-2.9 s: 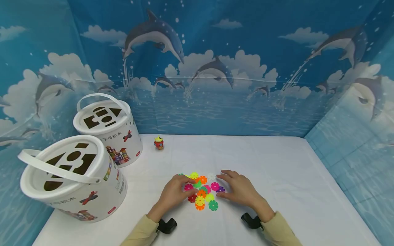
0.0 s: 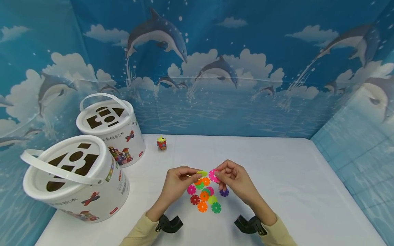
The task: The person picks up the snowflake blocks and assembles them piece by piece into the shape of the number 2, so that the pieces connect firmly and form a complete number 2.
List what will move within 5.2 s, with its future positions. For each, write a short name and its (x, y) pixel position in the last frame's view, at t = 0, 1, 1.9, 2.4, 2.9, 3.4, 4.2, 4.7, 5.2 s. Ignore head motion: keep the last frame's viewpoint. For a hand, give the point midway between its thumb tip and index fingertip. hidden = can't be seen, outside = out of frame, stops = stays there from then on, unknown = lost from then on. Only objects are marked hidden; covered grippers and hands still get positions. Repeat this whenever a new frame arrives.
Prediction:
yellow snowflake block: (202, 174) (203, 179) (204, 182) (196, 172) stops
pink snowflake block: (214, 176) (211, 181) (211, 184) (205, 173) stops
magenta snowflake block: hidden hidden hidden hidden (235, 182) (236, 181) (231, 177) (221, 168) (219, 170)
left hand: (207, 175) (209, 181) (209, 183) (203, 175) (202, 174) stops
right hand: (221, 174) (219, 179) (218, 180) (225, 168) (238, 175) (243, 183) (238, 176) (229, 167) (226, 170)

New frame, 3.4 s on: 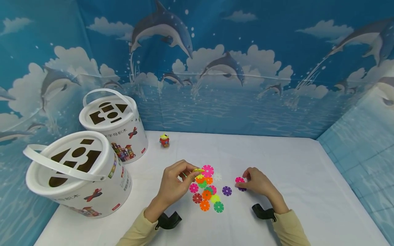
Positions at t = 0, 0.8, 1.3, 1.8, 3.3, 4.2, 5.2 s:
yellow snowflake block: (198, 170) (197, 169) (198, 170) (197, 170) (199, 173) (194, 173) (182, 176)
pink snowflake block: (207, 171) (206, 170) (208, 171) (207, 172) (209, 175) (204, 172) (193, 177)
magenta snowflake block: (239, 181) (234, 177) (225, 167) (224, 170) (216, 174) (214, 171) (202, 173)
right hand: (246, 183) (242, 176) (233, 167) (231, 170) (224, 178) (222, 175) (232, 176)

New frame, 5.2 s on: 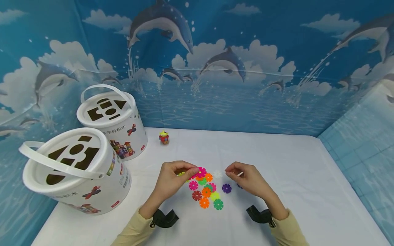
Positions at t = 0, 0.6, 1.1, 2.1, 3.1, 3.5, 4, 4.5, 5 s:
yellow snowflake block: (182, 175) (185, 182) (184, 183) (185, 185) (184, 187) (180, 185) (177, 181) (182, 185) (189, 190)
pink snowflake block: (193, 176) (193, 177) (192, 177) (193, 178) (192, 180) (189, 179) (186, 176) (191, 180) (197, 184)
magenta snowflake block: (201, 172) (201, 172) (200, 173) (201, 174) (201, 177) (198, 175) (194, 171) (199, 176) (206, 181)
dark purple snowflake block: (227, 188) (227, 188) (224, 188) (218, 175) (218, 176) (219, 176) (219, 176) (217, 180) (220, 182)
left hand: (204, 171) (204, 171) (202, 170) (204, 172) (203, 174) (202, 172) (198, 169) (202, 172) (208, 178)
right hand: (232, 174) (233, 189) (231, 187) (227, 175) (227, 175) (227, 175) (227, 176) (226, 177) (217, 182)

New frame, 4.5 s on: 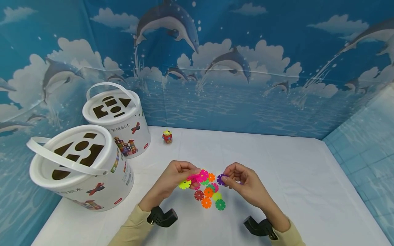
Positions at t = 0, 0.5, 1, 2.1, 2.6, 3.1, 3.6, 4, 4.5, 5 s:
yellow snowflake block: (185, 184) (192, 189) (202, 182) (199, 183) (196, 177) (191, 173) stops
pink snowflake block: (194, 179) (201, 183) (210, 178) (209, 181) (206, 176) (201, 170) stops
magenta snowflake block: (203, 176) (209, 181) (218, 177) (219, 180) (216, 179) (211, 172) stops
dark purple snowflake block: (222, 180) (224, 182) (225, 183) (225, 185) (223, 185) (228, 172) (223, 174) (222, 174) stops
left hand: (205, 172) (212, 177) (214, 171) (212, 177) (214, 179) (211, 173) stops
right hand: (229, 177) (220, 182) (227, 176) (225, 178) (225, 181) (233, 171) (231, 177) (230, 178) (228, 180) (227, 180)

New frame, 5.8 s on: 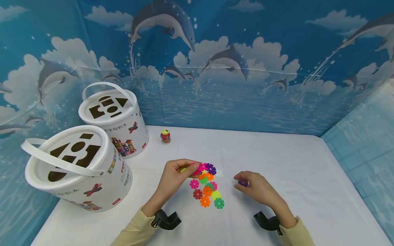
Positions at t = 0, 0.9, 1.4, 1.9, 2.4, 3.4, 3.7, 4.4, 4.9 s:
yellow snowflake block: (183, 170) (185, 170) (187, 172) (185, 171) (185, 172) (185, 172) (187, 172) (187, 176) (188, 178)
magenta snowflake block: (203, 167) (205, 168) (208, 168) (205, 169) (201, 168) (204, 169) (206, 168) (197, 176) (196, 179)
dark purple snowflake block: (211, 169) (213, 171) (216, 173) (214, 171) (210, 167) (212, 171) (214, 171) (209, 177) (208, 181)
purple snowflake block: (243, 182) (244, 183) (245, 184) (238, 181) (234, 178) (224, 177) (224, 177) (219, 181) (216, 182)
left hand: (204, 165) (206, 167) (208, 169) (207, 168) (203, 165) (206, 168) (209, 169) (213, 177) (215, 181)
right hand: (240, 183) (249, 185) (247, 185) (244, 180) (239, 178) (232, 175) (232, 175) (227, 179) (225, 181)

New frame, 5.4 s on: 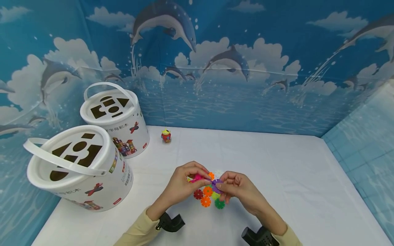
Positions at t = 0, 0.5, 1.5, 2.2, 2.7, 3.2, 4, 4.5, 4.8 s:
yellow snowflake block: (189, 179) (199, 162) (205, 160) (201, 157) (200, 147) (196, 143) (204, 139) stops
pink snowflake block: hidden (208, 161) (213, 159) (210, 156) (210, 147) (205, 144) (211, 142) stops
magenta snowflake block: (198, 178) (216, 161) (222, 159) (218, 157) (218, 148) (214, 146) (219, 146) stops
dark purple snowflake block: (209, 181) (224, 167) (230, 164) (226, 162) (225, 154) (219, 153) stops
purple snowflake block: (217, 186) (230, 173) (238, 170) (232, 169) (231, 161) (223, 161) (222, 164) stops
green snowflake block: hidden (187, 172) (190, 173) (204, 184) (209, 181) (215, 168) (215, 172) stops
left hand: (216, 181) (191, 150) (196, 174) (207, 185) (214, 182) (219, 174) (221, 178) stops
right hand: (224, 185) (239, 173) (246, 168) (241, 168) (240, 161) (232, 162) (231, 168) stops

